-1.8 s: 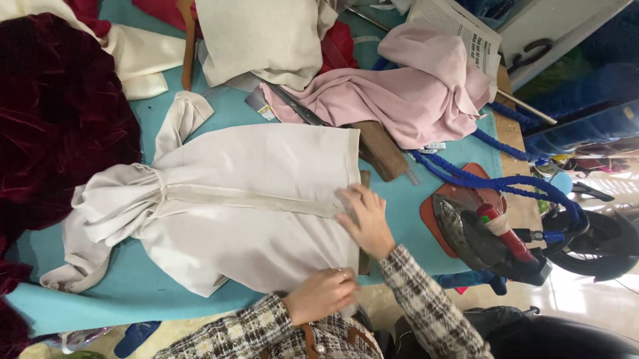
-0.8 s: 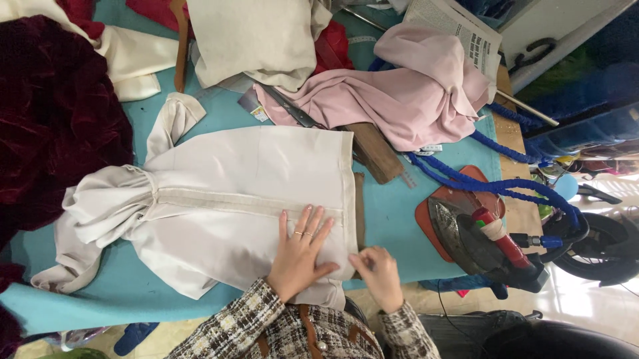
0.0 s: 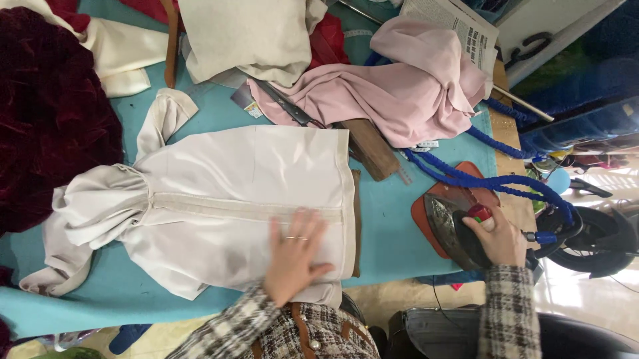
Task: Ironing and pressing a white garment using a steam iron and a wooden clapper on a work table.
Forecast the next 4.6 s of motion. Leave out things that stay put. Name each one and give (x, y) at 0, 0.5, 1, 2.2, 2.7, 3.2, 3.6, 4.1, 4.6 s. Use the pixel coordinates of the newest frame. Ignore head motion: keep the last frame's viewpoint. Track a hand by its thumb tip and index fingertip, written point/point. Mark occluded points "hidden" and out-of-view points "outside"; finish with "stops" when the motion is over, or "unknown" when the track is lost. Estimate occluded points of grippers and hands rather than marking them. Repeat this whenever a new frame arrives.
white garment: (230, 206) (230, 207) (230, 207) (230, 207) (230, 207) (230, 207) (229, 212) (205, 93) (208, 111)
steam iron with red handle: (477, 234) (364, 245) (339, 245) (354, 245) (459, 241) (467, 241) stops
brown rounded pressing pad: (355, 223) (355, 223) (355, 223) (355, 223) (355, 223) (352, 227) (341, 250) (291, 254) (251, 276)
left hand: (336, 268)/(323, 219) (269, 237)/(253, 204) (245, 233)/(228, 203) (259, 235)/(242, 206) (323, 247)/(315, 215) (246, 241)/(218, 217) (176, 239)/(158, 227) (137, 33)/outside (210, 215)/(201, 198)
right hand: (466, 220)/(486, 205) (355, 237)/(372, 217) (320, 241)/(339, 218) (333, 249)/(353, 228) (460, 220)/(465, 221) (358, 214)/(358, 201) (351, 218)/(339, 212) (354, 215)/(341, 224) (282, 198)/(281, 179)

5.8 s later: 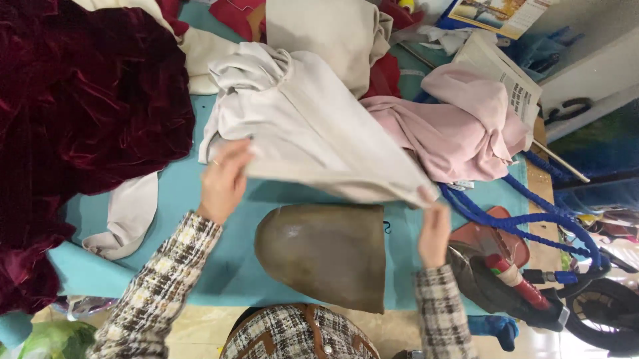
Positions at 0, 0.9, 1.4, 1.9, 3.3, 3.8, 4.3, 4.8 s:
white garment: (295, 125) (302, 149) (311, 150) (312, 141) stops
steam iron with red handle: (502, 282) (502, 282) (493, 277) (339, 251) (330, 247) (408, 253) (418, 251) (356, 239)
wooden clapper block: (411, 176) (411, 176) (411, 176) (411, 176) (411, 176) (418, 176) (430, 164) (257, 112)
left hand: (238, 162)/(250, 155) (301, 261)/(299, 229) (287, 261)/(280, 230) (260, 254)/(261, 231) (227, 240)/(228, 235) (401, 175)/(413, 171) (413, 161)/(444, 146) (227, 95)/(271, 87)
right hand: (431, 207)/(427, 210) (372, 255)/(373, 229) (483, 272)/(488, 250) (308, 258)/(332, 232) (292, 248)/(315, 216) (362, 267)/(378, 237) (352, 270)/(369, 242) (295, 251)/(318, 230)

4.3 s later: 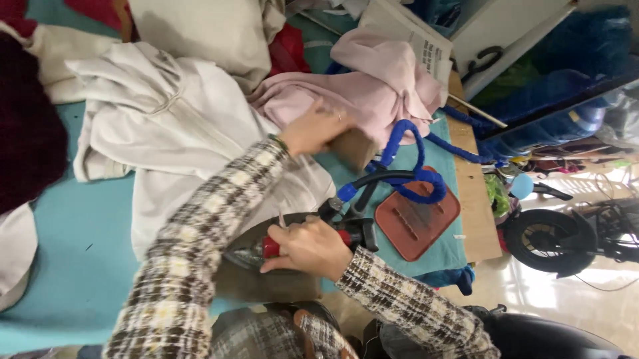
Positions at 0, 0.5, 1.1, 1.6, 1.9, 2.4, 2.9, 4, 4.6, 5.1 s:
white garment: (190, 135) (190, 135) (190, 135) (190, 135) (190, 135) (181, 148) (204, 135) (192, 155) (185, 152) (185, 152)
steam iron with red handle: (295, 247) (200, 256) (393, 258) (423, 235) (393, 254) (393, 254) (393, 254) (393, 254) (413, 238) (225, 258)
wooden clapper block: (344, 142) (52, 127) (249, 237) (138, 239) (35, 266) (44, 266) stops
left hand: (326, 142)/(351, 120) outside/(73, 90) (289, 255)/(301, 217) (193, 235)/(187, 192) (93, 241)/(59, 209) (158, 235)/(162, 226) (175, 183)/(184, 161) (154, 270)/(152, 251) (180, 268)/(163, 233) (126, 270)/(103, 247)
right hand: (264, 272)/(279, 238) (191, 268)/(217, 239) (392, 243)/(400, 229) (419, 216)/(430, 207) (277, 240)/(274, 214) (174, 272)/(176, 222) (363, 127)/(349, 111) (324, 240)/(315, 208) (417, 235)/(427, 212) (248, 263)/(263, 239)

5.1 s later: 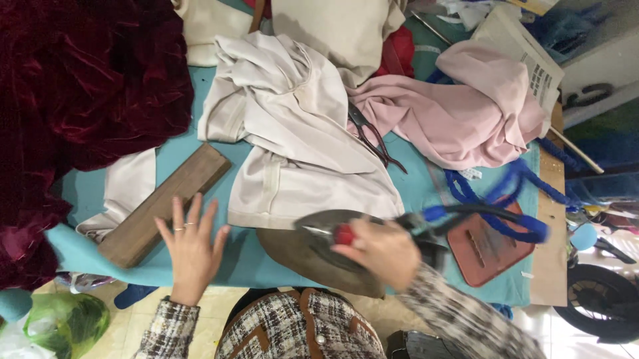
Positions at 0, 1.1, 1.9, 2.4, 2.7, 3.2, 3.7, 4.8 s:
white garment: (300, 132) (300, 132) (300, 132) (300, 132) (300, 132) (301, 132) (304, 134) (404, 131)
steam iron with red handle: (359, 242) (330, 227) (448, 277) (510, 267) (518, 270) (513, 270) stops
wooden clapper block: (165, 205) (169, 207) (307, 217) (325, 226) (187, 204) (167, 201) stops
left hand: (231, 227)/(217, 202) (207, 199)/(172, 170) (331, 234)/(338, 196) (341, 246)/(359, 212) (225, 204)/(209, 170) (268, 227)/(283, 214) (252, 213)/(255, 205) (326, 83)/(330, 83)
right hand: (341, 248)/(359, 229) (286, 242)/(310, 221) (428, 273)/(438, 255) (505, 251)/(518, 250) (493, 239)/(510, 225) (400, 220)/(396, 199) (396, 204)/(393, 205) unknown

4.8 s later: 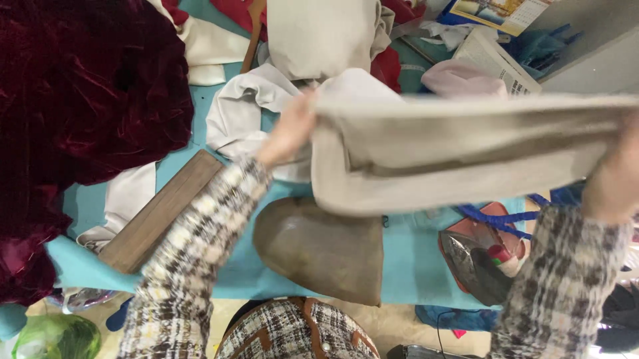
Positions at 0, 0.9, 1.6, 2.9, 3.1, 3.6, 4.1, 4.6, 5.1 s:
white garment: (389, 140) (316, 154) stops
steam iron with red handle: (489, 267) (489, 267) (492, 263) (354, 239) (365, 246) (334, 232) (433, 281) (491, 264) (507, 274)
wooden clapper block: (162, 211) (162, 211) (162, 211) (163, 209) (163, 209) (165, 207) (290, 227) (322, 233) (164, 207)
left hand: (315, 95)/(319, 96) (226, 221)/(237, 212) (270, 251)/(267, 223) (195, 207)/(168, 181) (200, 204)/(169, 175) (200, 209)/(171, 174) (312, 241)/(318, 208) (339, 252)/(358, 220) (199, 205)/(189, 176)

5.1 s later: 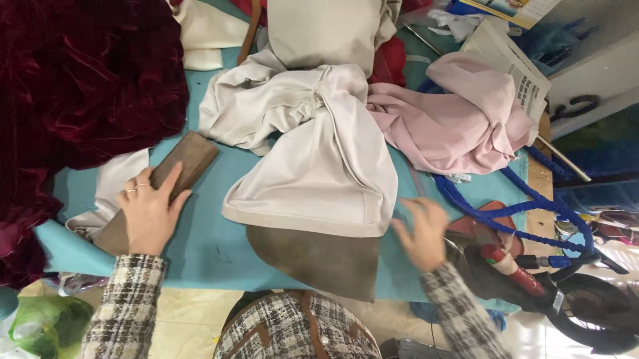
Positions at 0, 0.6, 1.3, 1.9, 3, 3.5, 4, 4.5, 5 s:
white garment: (312, 148) (314, 133) (345, 133) (339, 133) (313, 127) (317, 145) (319, 150) (322, 151) (316, 149)
steam iron with red handle: (502, 274) (502, 274) (502, 274) (502, 274) (502, 274) (502, 274) (502, 274) (502, 274) (484, 270)
left hand: (193, 193)/(182, 164) (296, 193)/(305, 185) (356, 219)/(348, 197) (340, 170)/(342, 150) (276, 133)/(282, 126) (256, 206)/(259, 204) (295, 249)/(302, 226) (333, 270)/(336, 232) (257, 239)/(248, 207)
right hand: (394, 221)/(402, 202) (332, 206)/(325, 185) (482, 177)/(488, 170) (475, 190)/(474, 173) (420, 191)/(422, 181) (398, 233)/(395, 224) (371, 235)/(368, 228) (418, 222)/(416, 222) (482, 266)/(489, 248)

